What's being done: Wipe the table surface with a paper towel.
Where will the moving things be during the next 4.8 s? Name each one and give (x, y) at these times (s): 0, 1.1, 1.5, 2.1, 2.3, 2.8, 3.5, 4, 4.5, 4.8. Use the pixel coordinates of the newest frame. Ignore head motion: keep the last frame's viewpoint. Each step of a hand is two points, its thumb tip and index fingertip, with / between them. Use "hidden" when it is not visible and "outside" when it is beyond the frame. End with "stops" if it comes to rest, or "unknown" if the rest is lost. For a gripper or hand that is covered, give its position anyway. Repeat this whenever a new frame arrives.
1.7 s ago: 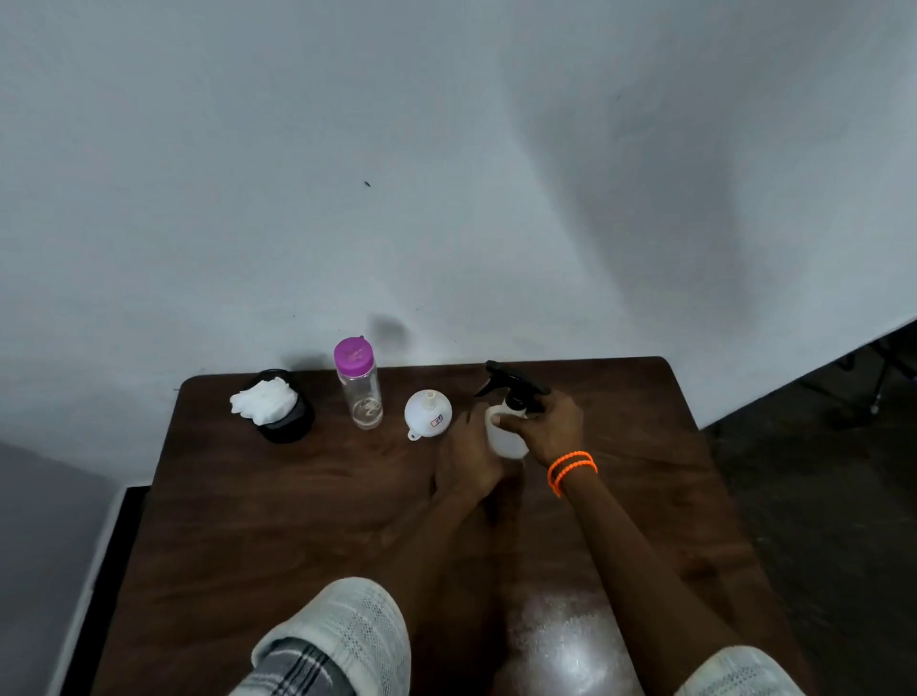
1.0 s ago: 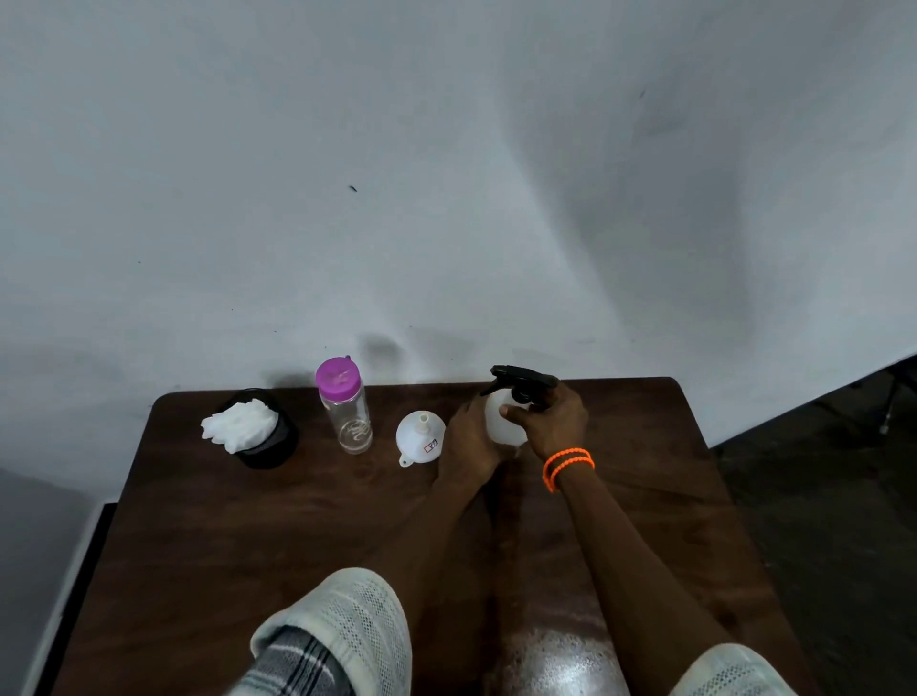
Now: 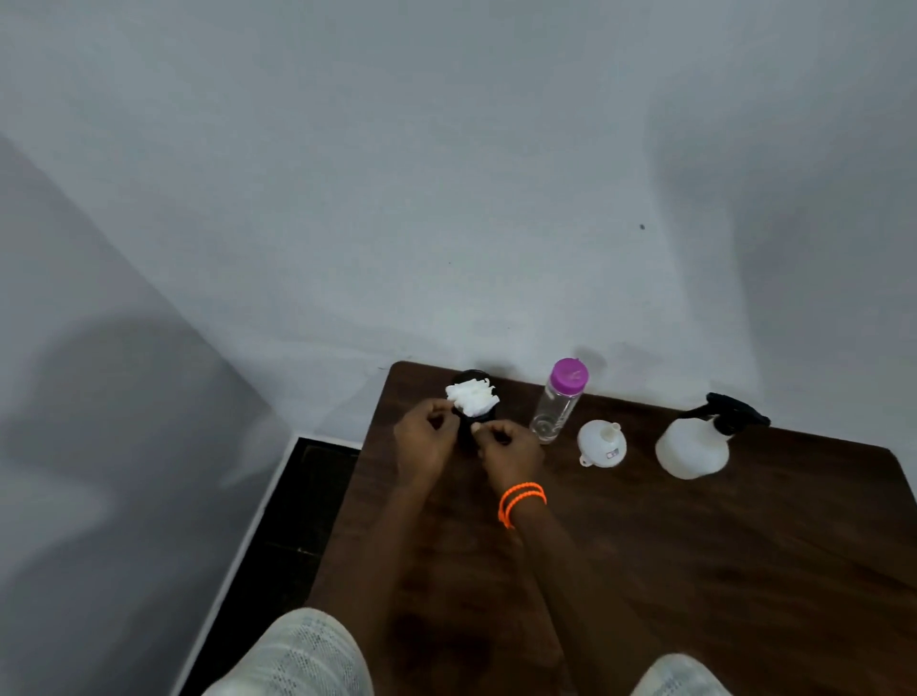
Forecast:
white paper towel sheet: hidden (487, 397) (487, 397) (492, 408) (494, 404) (519, 408) (494, 489) (486, 507) (483, 496) (461, 470)
left hand: (449, 420)/(453, 410) (466, 402)/(461, 403) (489, 408)/(483, 406) (462, 402)/(468, 409) (465, 404)/(469, 407) (460, 399)/(464, 405) (446, 501)/(453, 489) (453, 541)/(462, 507) (471, 531)/(472, 502) (447, 503)/(449, 471)
right hand: (471, 427)/(476, 436) (495, 416)/(490, 419) (498, 416)/(494, 418) (503, 423)/(499, 423) (504, 418)/(500, 417) (545, 413)/(540, 420) (519, 495)/(513, 500) (520, 523)/(525, 512) (483, 534)/(493, 511) (456, 513)/(464, 489)

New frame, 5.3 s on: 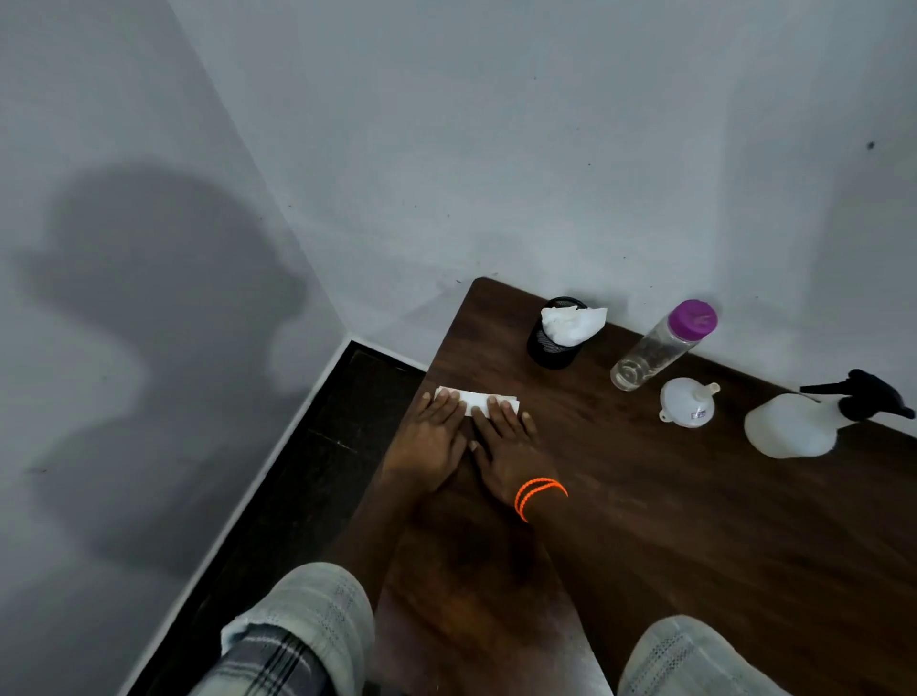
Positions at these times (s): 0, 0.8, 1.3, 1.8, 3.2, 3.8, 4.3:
white paper towel sheet: (477, 402) (504, 565) (594, 513) (625, 417) (719, 487) (724, 555) (767, 693)
left hand: (462, 440)/(459, 416) (499, 632)/(490, 587) (579, 552)/(573, 520) (609, 442)/(603, 417) (703, 525)/(704, 477) (701, 587)/(698, 548) outside
right hand: (477, 443)/(478, 407) (518, 630)/(508, 580) (597, 566)/(593, 523) (628, 455)/(623, 425) (728, 527)/(717, 493) (721, 606)/(715, 569) outside

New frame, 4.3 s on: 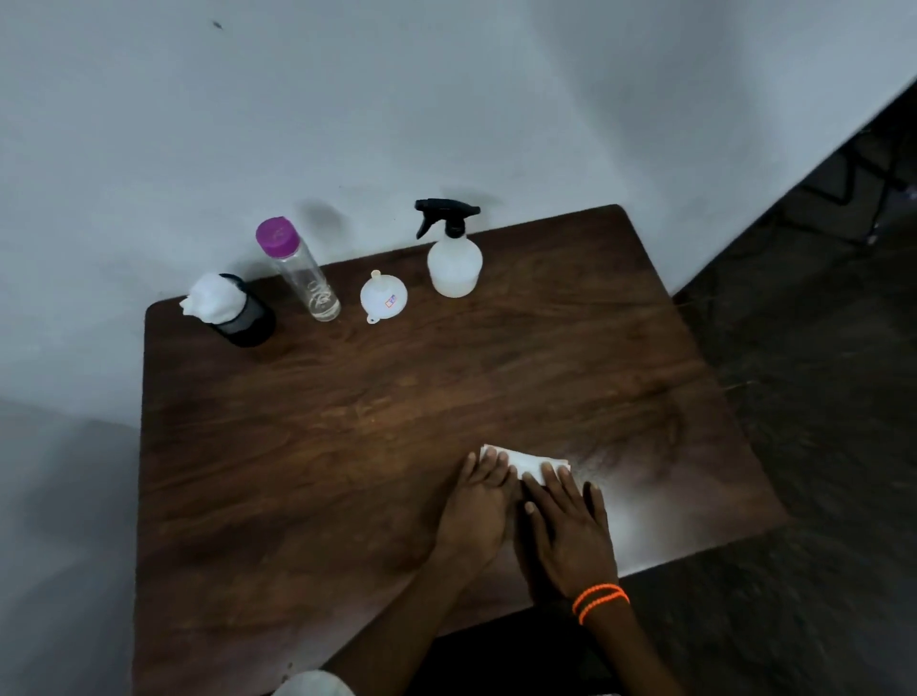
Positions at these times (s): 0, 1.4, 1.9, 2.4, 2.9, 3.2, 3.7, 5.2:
white paper towel sheet: (524, 464) (528, 289) (456, 301) (435, 329) (331, 377) (264, 426) (214, 517) (275, 581)
left hand: (505, 525)/(502, 508) (524, 315)/(517, 287) (443, 322)/(443, 298) (419, 349)/(422, 326) (317, 405)/(321, 381) (255, 462)/(254, 431) (219, 590)/(219, 556) (274, 666)/(282, 634)
right hand: (535, 509)/(529, 479) (533, 314)/(526, 295) (454, 334)/(453, 305) (428, 364)/(431, 331) (331, 414)/(329, 383) (266, 467)/(269, 437) (232, 565)/(227, 534) (313, 626)/(296, 593)

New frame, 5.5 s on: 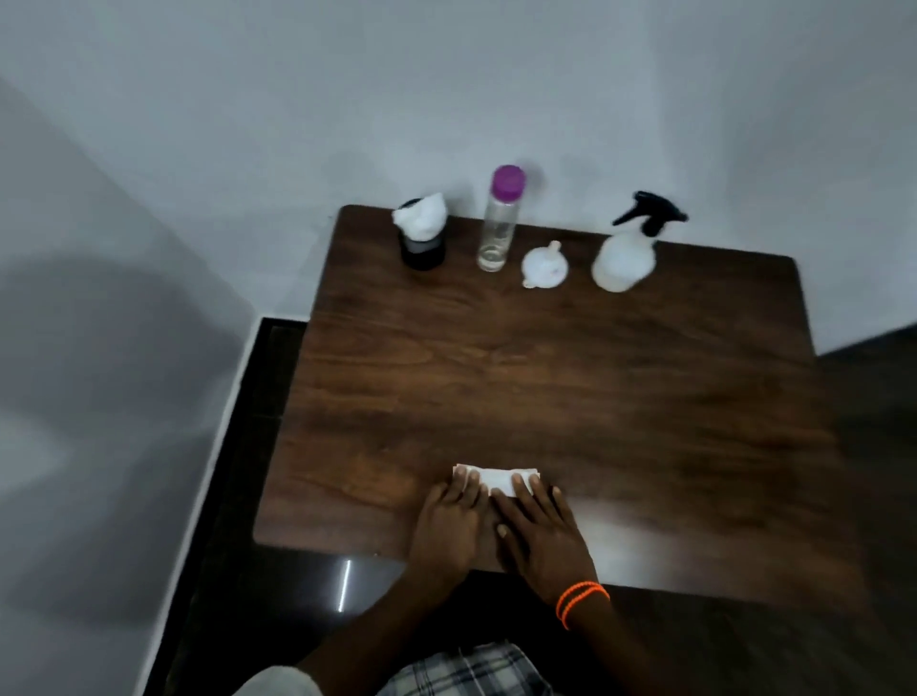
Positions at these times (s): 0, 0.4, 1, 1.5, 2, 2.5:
white paper towel sheet: (496, 479) (622, 499) (543, 508) (700, 500) (762, 389) (705, 321)
left hand: (475, 534)/(474, 523) (605, 527)/(593, 505) (515, 588)/(510, 534) (670, 547)/(665, 516) (746, 412)/(747, 380) (692, 343)/(693, 316)
right hand: (505, 533)/(500, 496) (619, 546)/(617, 519) (536, 563)/(541, 527) (692, 541)/(689, 519) (765, 419)/(759, 396) (700, 354)/(700, 331)

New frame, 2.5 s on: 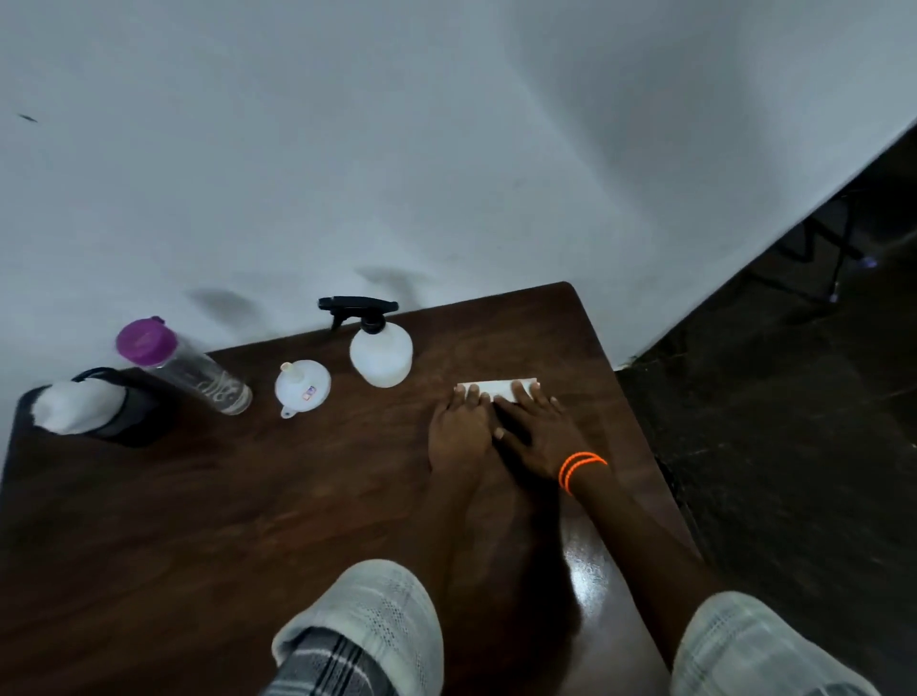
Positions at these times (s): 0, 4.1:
white paper towel sheet: (496, 389) (822, 476)
left hand: (486, 420)/(483, 386) (814, 484)/(813, 479)
right hand: (498, 430)/(499, 396) (841, 470)/(825, 465)

